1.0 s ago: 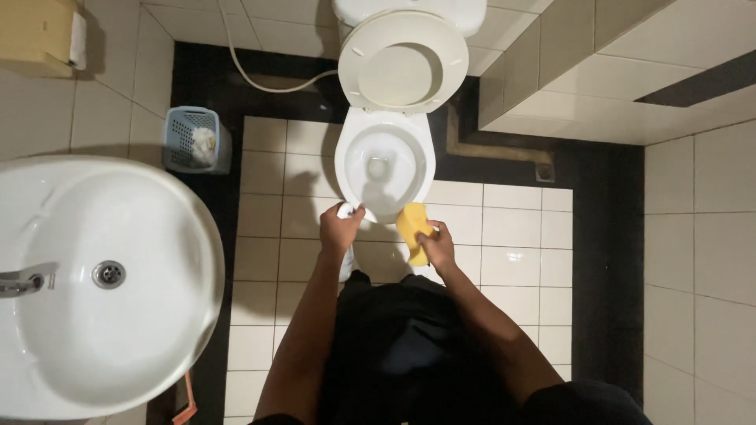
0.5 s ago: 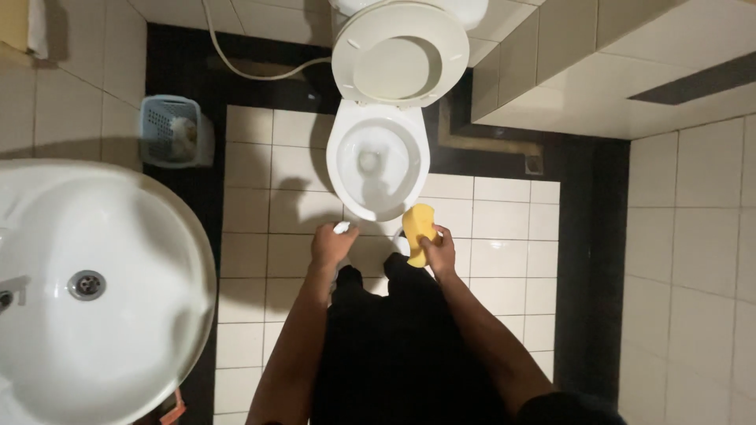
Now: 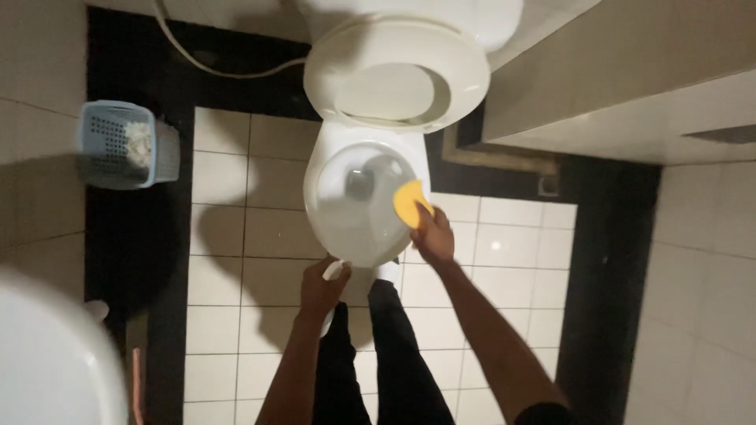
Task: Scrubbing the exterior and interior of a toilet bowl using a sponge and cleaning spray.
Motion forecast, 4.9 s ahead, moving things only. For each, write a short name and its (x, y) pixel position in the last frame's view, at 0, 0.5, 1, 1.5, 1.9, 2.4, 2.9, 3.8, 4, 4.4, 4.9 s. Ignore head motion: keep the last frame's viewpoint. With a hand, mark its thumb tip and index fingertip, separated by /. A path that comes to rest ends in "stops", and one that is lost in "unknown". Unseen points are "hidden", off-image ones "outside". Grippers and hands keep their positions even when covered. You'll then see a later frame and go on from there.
yellow sponge: (411, 204) (428, 180) (340, 231) (352, 269) (335, 144) (356, 250) (335, 190) (377, 236) (375, 234) (371, 238) (384, 176)
spray bottle with white nozzle: (333, 273) (348, 233) (313, 239) (298, 249) (287, 259) (290, 253) (304, 259) (320, 242) (319, 240) (328, 238) (319, 249)
left hand: (349, 266)/(341, 263) (359, 223)/(361, 229) (320, 225)/(323, 230) (300, 235)/(304, 235) (287, 246)/(292, 243) (294, 239)/(298, 240) (310, 245)/(311, 244) (326, 230)/(328, 233) (330, 224)/(329, 238) (340, 226)/(336, 242) (329, 237)/(331, 241)
right hand: (408, 227)/(417, 200) (425, 208)/(426, 183) (343, 260)/(347, 232) (366, 277)/(352, 261) (332, 176)/(336, 148) (358, 248)/(356, 234) (337, 196)/(340, 195) (379, 245)/(388, 233) (371, 252)/(381, 234) (373, 249)/(378, 232) (391, 196)/(389, 181)

